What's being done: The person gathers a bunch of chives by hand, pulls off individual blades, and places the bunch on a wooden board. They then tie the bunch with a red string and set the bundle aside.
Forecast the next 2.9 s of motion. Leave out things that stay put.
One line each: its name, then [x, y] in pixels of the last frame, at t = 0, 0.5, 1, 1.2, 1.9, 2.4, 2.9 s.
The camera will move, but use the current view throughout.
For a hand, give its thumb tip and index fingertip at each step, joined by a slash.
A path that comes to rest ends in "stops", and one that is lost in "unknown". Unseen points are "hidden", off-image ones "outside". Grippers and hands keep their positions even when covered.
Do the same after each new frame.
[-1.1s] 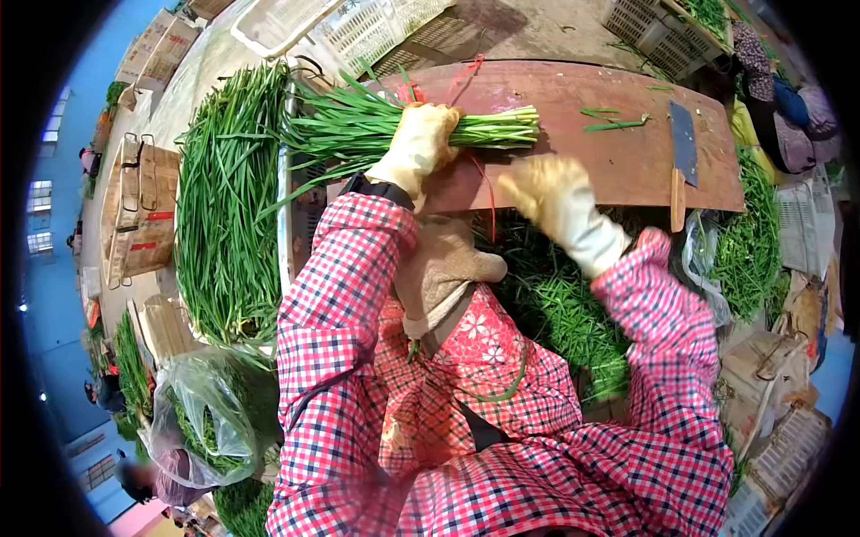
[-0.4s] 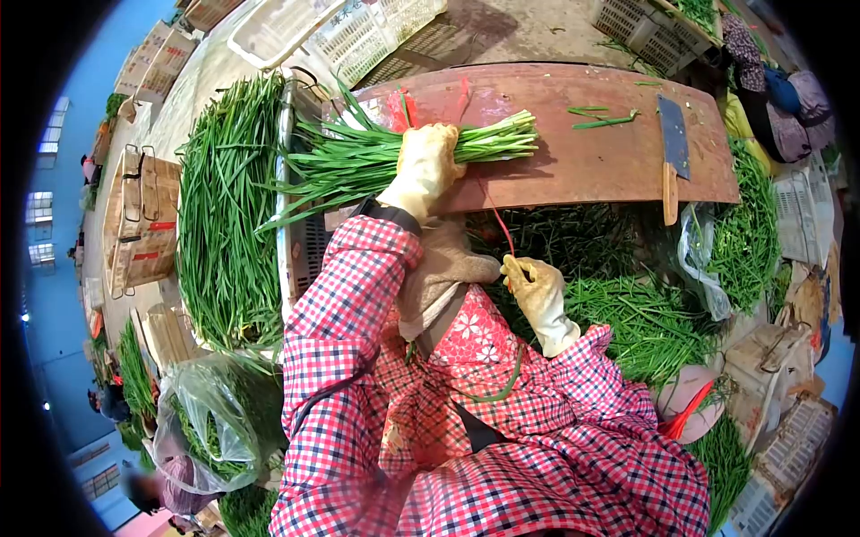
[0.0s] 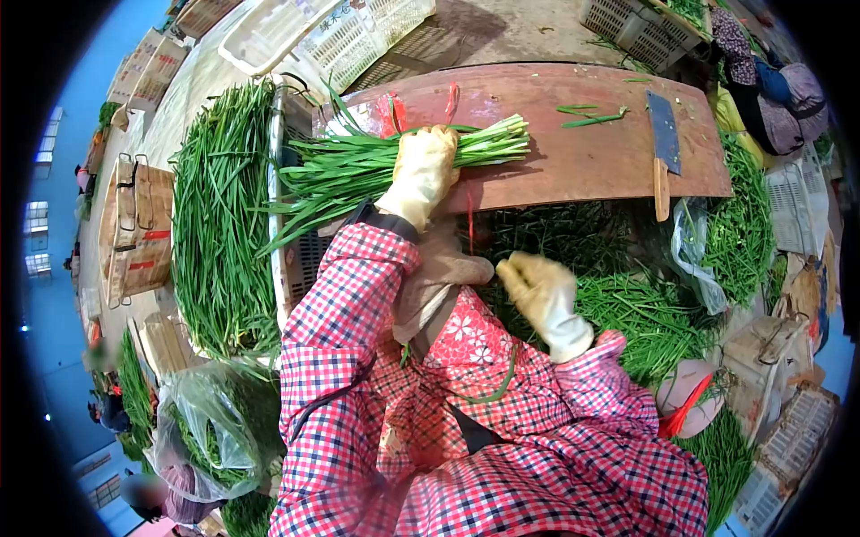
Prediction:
bunch of green chives: [390, 161] [390, 151] [379, 138] [369, 135] [350, 138] [332, 141] [332, 141]
left hand: [451, 168]/[446, 140] [445, 165]/[448, 127] [454, 171]/[442, 95] [387, 213]/[368, 174] [344, 487]/[345, 486] [338, 483]/[341, 483] [345, 444]/[346, 435]
right hand: [503, 268]/[514, 262] [463, 153]/[472, 123] [462, 147]/[482, 132] [458, 152]/[473, 136] [265, 452]/[264, 446] [326, 401]/[327, 393] [338, 384]/[334, 379]

